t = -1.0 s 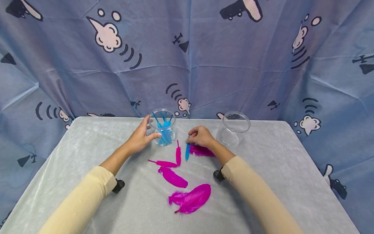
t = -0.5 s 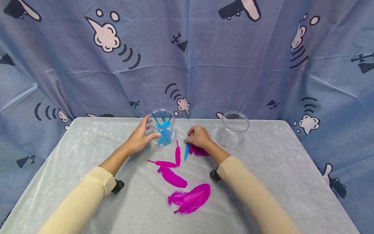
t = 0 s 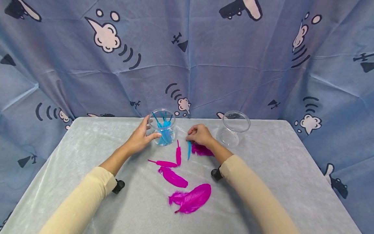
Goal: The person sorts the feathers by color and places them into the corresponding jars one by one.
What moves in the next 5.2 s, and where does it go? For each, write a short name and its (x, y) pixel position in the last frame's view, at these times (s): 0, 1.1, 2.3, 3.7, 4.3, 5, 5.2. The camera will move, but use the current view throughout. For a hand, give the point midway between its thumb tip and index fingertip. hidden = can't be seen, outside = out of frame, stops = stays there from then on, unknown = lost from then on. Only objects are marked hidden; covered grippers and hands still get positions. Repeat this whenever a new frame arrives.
small blue feather: (189, 149) (191, 127) (173, 113) (169, 131) (168, 132) hidden hidden
right hand: (194, 137) (199, 112) (185, 97) (174, 114) (207, 103) (243, 113) (245, 117)

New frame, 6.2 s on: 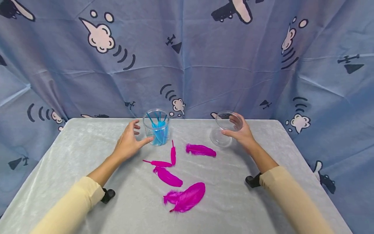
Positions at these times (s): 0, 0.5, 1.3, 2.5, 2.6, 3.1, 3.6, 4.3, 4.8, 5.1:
small slim pink feather: (160, 164) (160, 164) (160, 164) (175, 152) (179, 150) (198, 130) (207, 120) (222, 118) stops
left hand: (153, 128) (164, 149) (159, 159) (170, 150) (175, 147) (192, 129) (202, 118) (220, 115) (221, 117) (224, 117)

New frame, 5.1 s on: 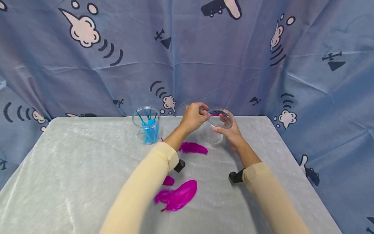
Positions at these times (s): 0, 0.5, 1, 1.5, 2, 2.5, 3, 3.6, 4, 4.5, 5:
small slim pink feather: (216, 115) (214, 135) stops
medium magenta feather: (168, 181) (168, 181) (168, 181) (168, 181) (168, 181) (168, 181) (163, 175) (170, 167) (180, 154) (195, 137) (205, 122)
left hand: (215, 114) (221, 116) (216, 121) (191, 145) (168, 163) (161, 168) (160, 168) (166, 165) (179, 152) (192, 137) (202, 122)

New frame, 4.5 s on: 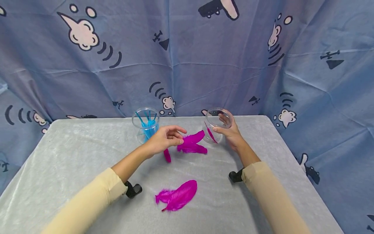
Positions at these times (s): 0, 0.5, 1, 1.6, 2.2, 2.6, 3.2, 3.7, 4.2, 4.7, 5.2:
medium magenta feather: (192, 138) (202, 123) (209, 115) (214, 117) (211, 126) (216, 133) stops
large broad magenta feather: (182, 195) (182, 195) (182, 195) (182, 195) (182, 195) (182, 195) (182, 195) (182, 195) (182, 195) (183, 194) (184, 188)
left hand: (191, 137) (201, 122) (210, 113) (218, 115) (221, 115) (218, 116) (209, 156) (199, 175) (198, 181) (198, 180) (198, 173)

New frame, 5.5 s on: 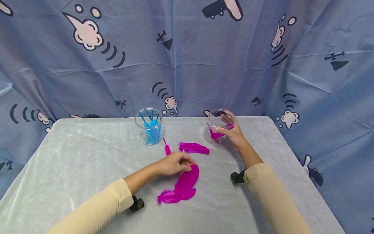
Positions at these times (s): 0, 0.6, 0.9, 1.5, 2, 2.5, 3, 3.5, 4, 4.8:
large broad magenta feather: (186, 181) (189, 163) (192, 151) (202, 127) (208, 113) (214, 107) (216, 113) (220, 121) stops
left hand: (200, 167) (199, 149) (201, 137) (205, 115) (207, 102) (213, 99) (217, 107) (218, 113) (219, 128) (203, 180)

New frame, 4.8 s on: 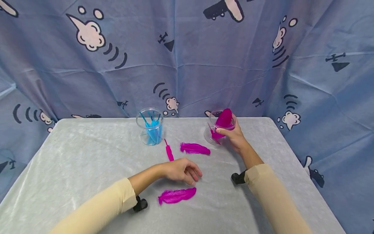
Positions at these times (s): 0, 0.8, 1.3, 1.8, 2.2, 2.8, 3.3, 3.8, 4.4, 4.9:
narrow fluffy magenta feather: (177, 196) (177, 196) (176, 197) (178, 192) (183, 178) (204, 147) (211, 126) (216, 109) (216, 116) (220, 120)
left hand: (204, 180) (199, 192) (199, 193) (201, 186) (205, 170) (211, 133) (214, 110) (215, 97) (217, 104) (221, 111)

